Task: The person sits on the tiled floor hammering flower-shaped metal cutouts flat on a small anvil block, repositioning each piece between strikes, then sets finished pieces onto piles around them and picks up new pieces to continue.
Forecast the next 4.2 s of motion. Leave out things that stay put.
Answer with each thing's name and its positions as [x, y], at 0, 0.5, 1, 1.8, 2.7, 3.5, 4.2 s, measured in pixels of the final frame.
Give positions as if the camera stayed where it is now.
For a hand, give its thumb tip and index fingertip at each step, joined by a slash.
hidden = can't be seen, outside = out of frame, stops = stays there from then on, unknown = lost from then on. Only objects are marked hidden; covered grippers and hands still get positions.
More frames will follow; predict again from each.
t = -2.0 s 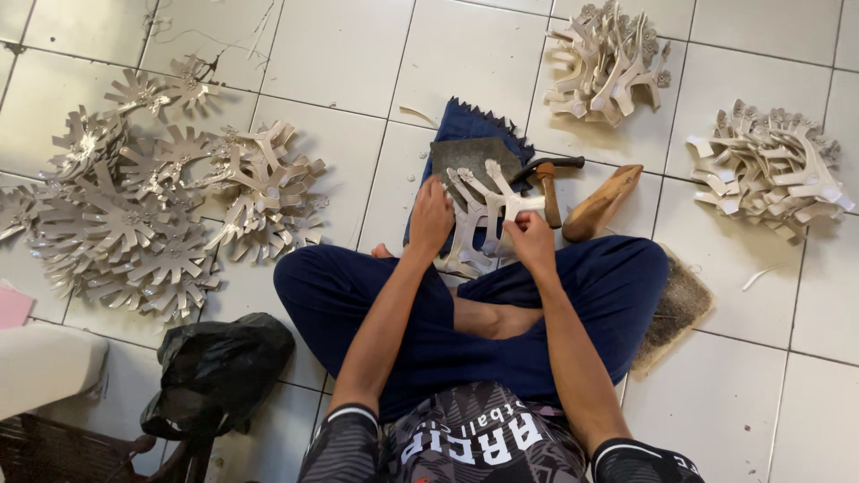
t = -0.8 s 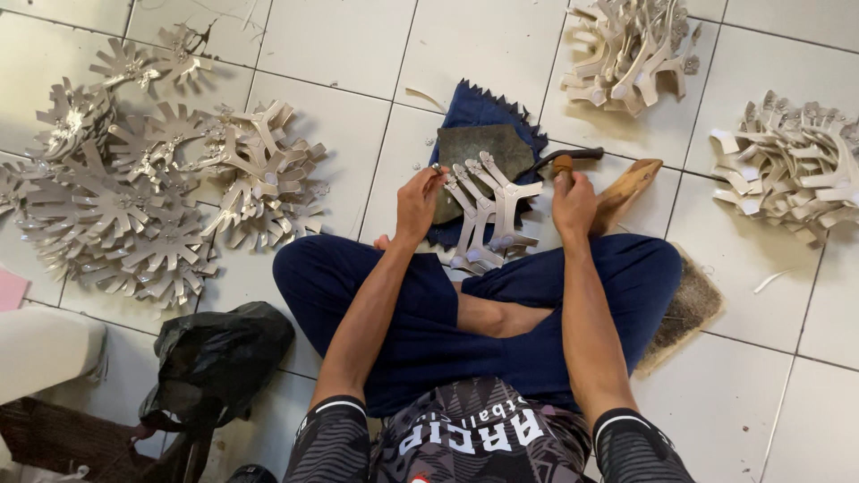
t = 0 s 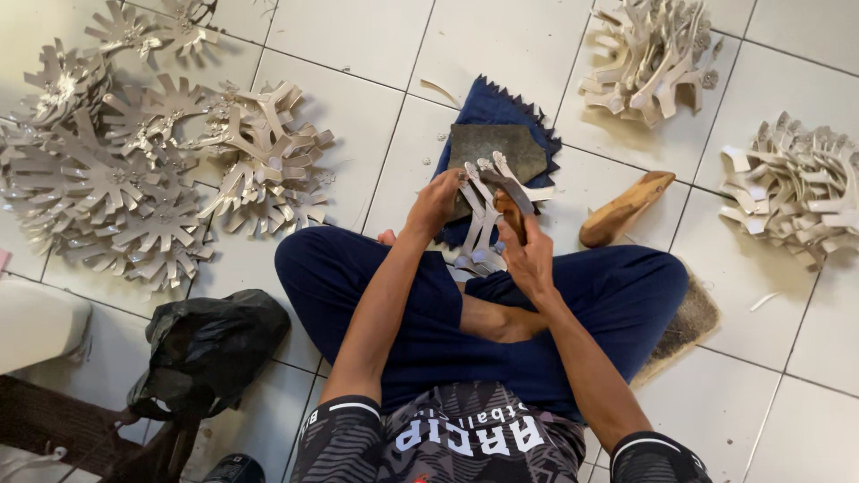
wooden-handled hammer: [509, 205] [485, 197] [519, 193] [570, 253] [496, 208] [530, 205] [528, 208]
small metal punch: [452, 172] [451, 170] [449, 168] hidden [464, 165] [468, 166] [475, 160]
left hand: [456, 187]/[464, 175] [464, 185]/[464, 174] [451, 178]/[455, 172] [458, 187]/[465, 176] [460, 175]/[468, 165] [465, 175]/[470, 170] [477, 166]/[478, 164]
right hand: [502, 224]/[505, 220] [480, 215]/[491, 205] [507, 208]/[511, 210] [523, 242]/[529, 222] [490, 223]/[502, 238] [522, 224]/[531, 228] [519, 223]/[524, 244]

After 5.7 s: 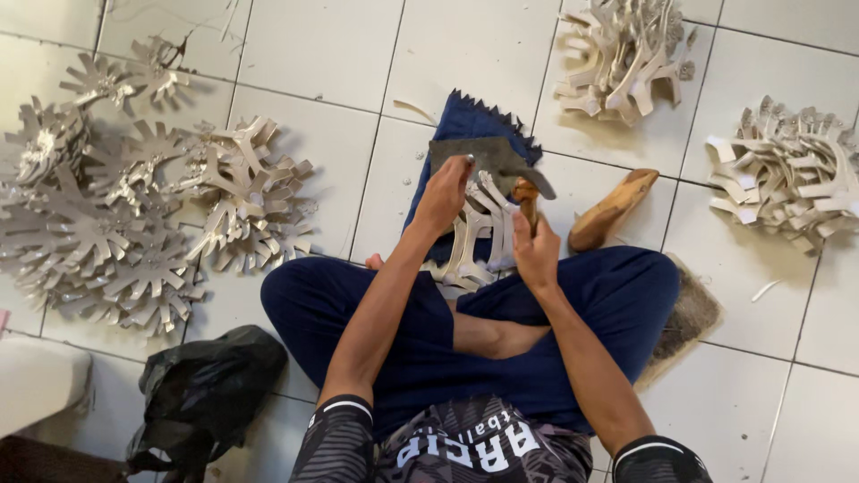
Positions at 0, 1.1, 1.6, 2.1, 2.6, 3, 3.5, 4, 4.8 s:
wooden-handled hammer: [526, 196] [537, 204] [517, 196] [667, 242] [532, 216] [570, 179] [560, 184] stops
bunch of beige branched cutouts: [481, 225] [484, 231] [479, 229] [481, 230] [480, 232] [479, 226] [480, 221] [485, 212] [580, 191]
small metal punch: [470, 160] [484, 175] [487, 175] [488, 176] [463, 166] [442, 158] [442, 225] [438, 215] [493, 191]
left hand: [465, 175]/[468, 165] [480, 187]/[484, 173] [483, 185]/[486, 172] [485, 186]/[486, 173] [480, 187]/[487, 175] [445, 173]/[448, 174] [461, 233]/[445, 234] [464, 232]/[439, 229] [490, 232]/[488, 236]
right hand: [517, 214]/[519, 231] [527, 224]/[531, 244] [513, 216]/[528, 231] [639, 285]/[618, 250] [522, 228]/[531, 225] [558, 194]/[576, 192] [531, 204]/[559, 192] [503, 225]/[509, 220] [550, 201]/[580, 206]

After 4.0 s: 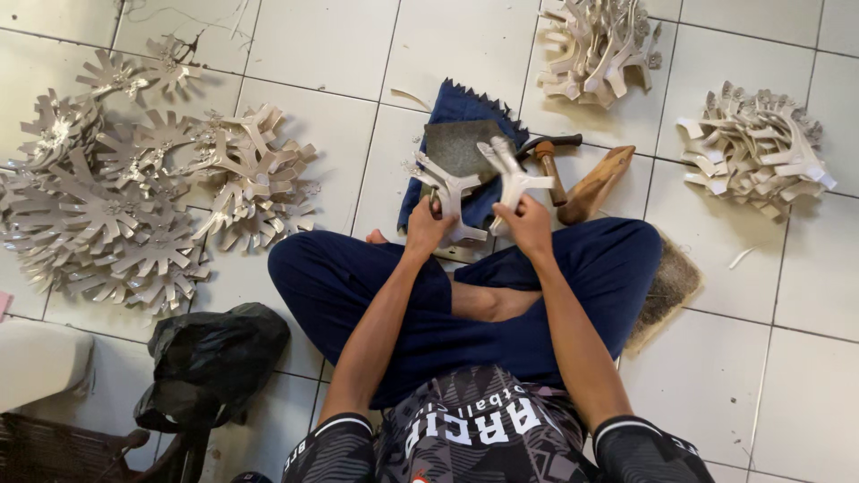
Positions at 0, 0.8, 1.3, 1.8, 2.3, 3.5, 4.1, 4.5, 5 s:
bunch of beige branched cutouts: [478, 190] [565, 167] [622, 61] [629, 59] hidden hidden hidden hidden hidden
bunch of beige branched cutouts: hidden hidden hidden hidden hidden [262, 157] [261, 149] [275, 146] [275, 142]
small metal punch: [434, 199] [485, 172] [521, 152] hidden hidden hidden hidden hidden hidden
left hand: [459, 214]/[435, 212] [484, 210]/[481, 215] [534, 160]/[530, 152] [470, 159]/[475, 165] [364, 207]/[369, 207] [262, 163]/[238, 175] [271, 155]/[252, 164] [283, 151]/[242, 153] [284, 144]/[263, 150]
right hand: [495, 205]/[501, 201] [538, 180]/[566, 184] [617, 85]/[639, 79] [563, 128]/[575, 121] [439, 220]/[442, 193] [313, 180]/[314, 156] [313, 156]/[314, 147] [333, 159]/[335, 150] [357, 158]/[357, 147]

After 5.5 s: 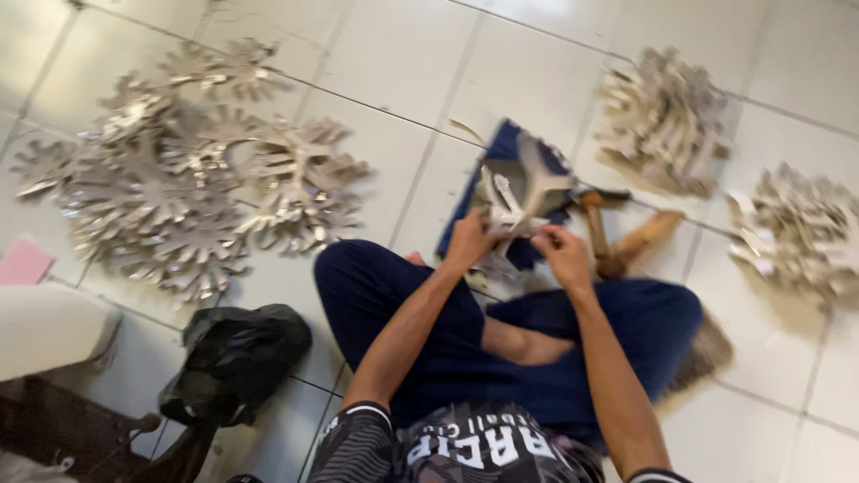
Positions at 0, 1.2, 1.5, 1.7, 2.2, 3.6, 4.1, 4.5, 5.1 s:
wooden-handled hammer: [593, 216] [593, 216] [593, 216] [593, 216] [600, 207] [552, 233] [626, 217] [547, 224] [562, 212]
bunch of beige branched cutouts: [517, 208] [509, 234] [510, 233] [514, 235] stops
small metal punch: hidden [476, 220] [464, 200] [479, 186] [475, 198] [480, 186] [489, 186] [496, 186] [507, 186]
left hand: [510, 229]/[486, 216] [492, 232]/[474, 232] [472, 209]/[475, 213] [478, 200]/[480, 190] [476, 205]/[478, 199] [487, 192]/[489, 190] [488, 201]/[493, 192] [491, 201]/[496, 196] [497, 195]/[505, 183]
right hand: [535, 239]/[538, 231] [522, 271]/[532, 262] [522, 267]/[527, 264] [535, 251]/[539, 249] [585, 219]/[598, 209] [542, 249]/[544, 265] [598, 247]/[587, 223] [537, 241]/[545, 257] [551, 231]/[554, 248]

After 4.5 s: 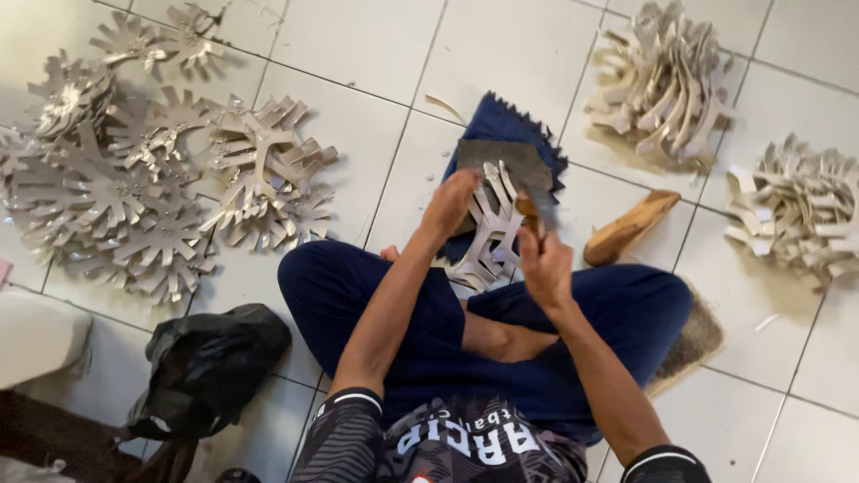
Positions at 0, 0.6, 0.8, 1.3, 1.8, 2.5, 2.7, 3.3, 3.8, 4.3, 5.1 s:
wooden-handled hammer: [530, 212] [543, 206] [628, 223] [555, 207] [552, 207] [545, 210] [544, 209] [534, 211] [570, 194] [570, 197] [571, 207]
bunch of beige branched cutouts: [491, 225] [495, 226] [499, 225] [496, 224] [492, 223] [491, 224] [491, 225] [491, 229] [493, 220] [495, 210] [496, 203]
small metal punch: [478, 167] [489, 167] [488, 164] [485, 156] [490, 152] [497, 164] [502, 167] hidden hidden hidden hidden
left hand: [473, 183]/[479, 178] [479, 177]/[488, 164] [483, 177]/[491, 164] [484, 167]/[486, 162] [496, 161]/[498, 157] [498, 171]/[500, 168] [492, 177]/[499, 168] [496, 191]/[512, 172] [480, 226]/[456, 227] [497, 238]/[472, 227] [482, 231]/[467, 230]
right hand: [521, 229]/[530, 243] [533, 224]/[537, 240] [599, 247]/[584, 233] [544, 230]/[541, 241] [542, 227]/[536, 244] [534, 226]/[532, 247] [534, 222]/[533, 244] [529, 229]/[536, 231] [556, 213]/[578, 202] [554, 209]/[585, 194] [501, 230]/[497, 225]

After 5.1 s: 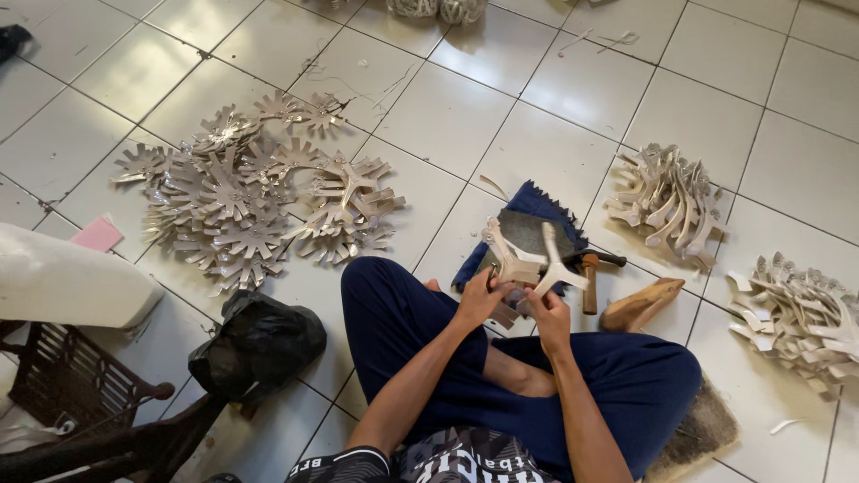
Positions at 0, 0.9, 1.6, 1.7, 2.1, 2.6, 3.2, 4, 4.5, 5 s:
bunch of beige branched cutouts: [526, 266] [525, 270] [522, 272] [522, 270] [519, 270] [520, 269] [526, 259] [695, 222] [688, 208] hidden
small metal punch: hidden hidden hidden hidden hidden hidden hidden [601, 215] [559, 203] [411, 244]
left hand: [511, 286]/[498, 284] [513, 279]/[500, 281] [508, 277]/[510, 286] [509, 276]/[509, 279] [514, 286]/[494, 285] [512, 282]/[494, 288] [516, 274]/[518, 273] [613, 238]/[597, 225] [576, 219]/[564, 214] [422, 255]/[411, 255]
right hand: [528, 290]/[524, 288] [510, 301]/[512, 291] [508, 303]/[512, 294] [512, 300]/[515, 288] [515, 298]/[514, 293] [518, 294]/[514, 299] [513, 296]/[514, 293] [678, 224]/[706, 226] [675, 228]/[703, 231] [526, 247]/[542, 229]

